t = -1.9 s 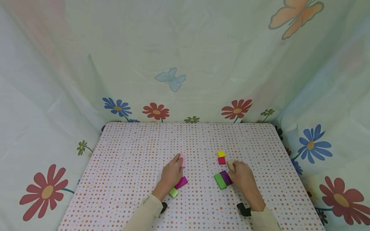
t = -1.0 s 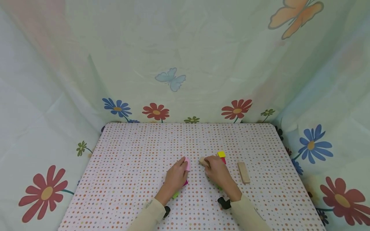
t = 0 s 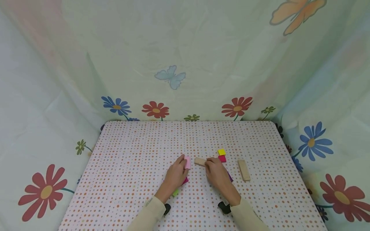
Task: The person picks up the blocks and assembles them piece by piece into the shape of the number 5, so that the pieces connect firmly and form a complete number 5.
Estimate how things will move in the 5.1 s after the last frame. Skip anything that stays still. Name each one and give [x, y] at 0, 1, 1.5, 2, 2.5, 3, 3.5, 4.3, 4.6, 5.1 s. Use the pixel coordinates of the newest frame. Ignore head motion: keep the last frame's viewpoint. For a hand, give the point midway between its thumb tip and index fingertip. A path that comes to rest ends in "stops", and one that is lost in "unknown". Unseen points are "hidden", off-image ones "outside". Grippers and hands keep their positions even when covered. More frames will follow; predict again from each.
long plain wooden block: [202, 162] [201, 158] [200, 157] stops
left hand: [196, 164] [196, 164] [197, 162] [197, 160] [197, 159] [198, 159] [189, 160] [189, 173] [187, 175] [184, 176]
right hand: [214, 166] [213, 161] [212, 160] [212, 157] [211, 156] [211, 155] [236, 153] [252, 167] stops

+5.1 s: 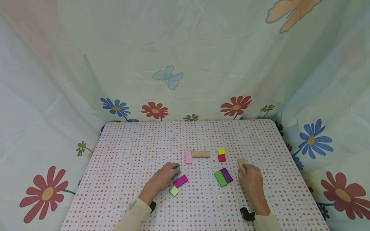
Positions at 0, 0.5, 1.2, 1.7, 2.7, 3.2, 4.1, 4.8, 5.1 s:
long plain wooden block: [242, 166] [242, 167] [226, 163] [206, 170] [202, 173] [201, 171] stops
teal rectangular block: [176, 173] [176, 173] [188, 171] [193, 179] [189, 176] [189, 171] stops
left hand: [184, 176] [185, 173] [198, 172] [203, 179] [198, 179] [198, 175] stops
right hand: [250, 167] [250, 167] [233, 162] [213, 170] [211, 176] [211, 175] [209, 172] stops

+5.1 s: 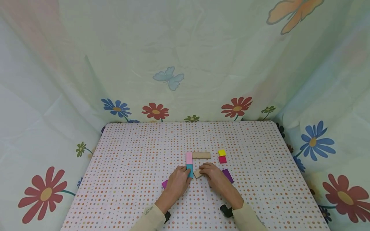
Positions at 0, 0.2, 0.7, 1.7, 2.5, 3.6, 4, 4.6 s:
red square block: [223, 160] [223, 160] [222, 159] [221, 159] [216, 159] [213, 156] stops
left hand: [199, 174] [199, 174] [199, 166] [211, 170] [211, 171] unknown
right hand: [210, 173] [210, 173] [219, 161] [228, 160] [225, 160] [222, 157] [222, 157] [229, 150]

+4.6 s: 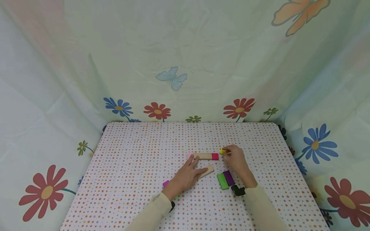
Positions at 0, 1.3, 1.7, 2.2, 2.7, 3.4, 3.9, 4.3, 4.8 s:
yellow square block: [223, 152] [224, 153] [223, 157] [219, 166] stops
right hand: [231, 151] [231, 153] [231, 159] [226, 168] [224, 168] [223, 168] [228, 173] [226, 182] [227, 182]

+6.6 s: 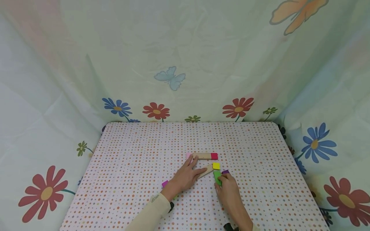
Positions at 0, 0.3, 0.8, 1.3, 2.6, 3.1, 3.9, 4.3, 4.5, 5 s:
dark purple rectangular block: [225, 172] [225, 172] [225, 172] [226, 175] [226, 176] [205, 187] stops
right hand: [225, 182] [225, 181] [225, 180] [233, 174] [234, 174] [212, 187] [217, 179] [225, 169] stops

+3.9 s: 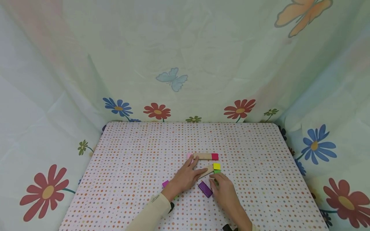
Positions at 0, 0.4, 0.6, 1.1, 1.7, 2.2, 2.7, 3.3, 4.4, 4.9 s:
dark purple rectangular block: [205, 189] [205, 189] [205, 189] [205, 189] [205, 189] [209, 193] [215, 193] stops
left hand: [211, 172] [212, 172] [211, 172] [212, 172] [216, 177] [217, 194] [224, 197] [229, 193] [224, 187] [201, 173]
right hand: [218, 179] [226, 170] stops

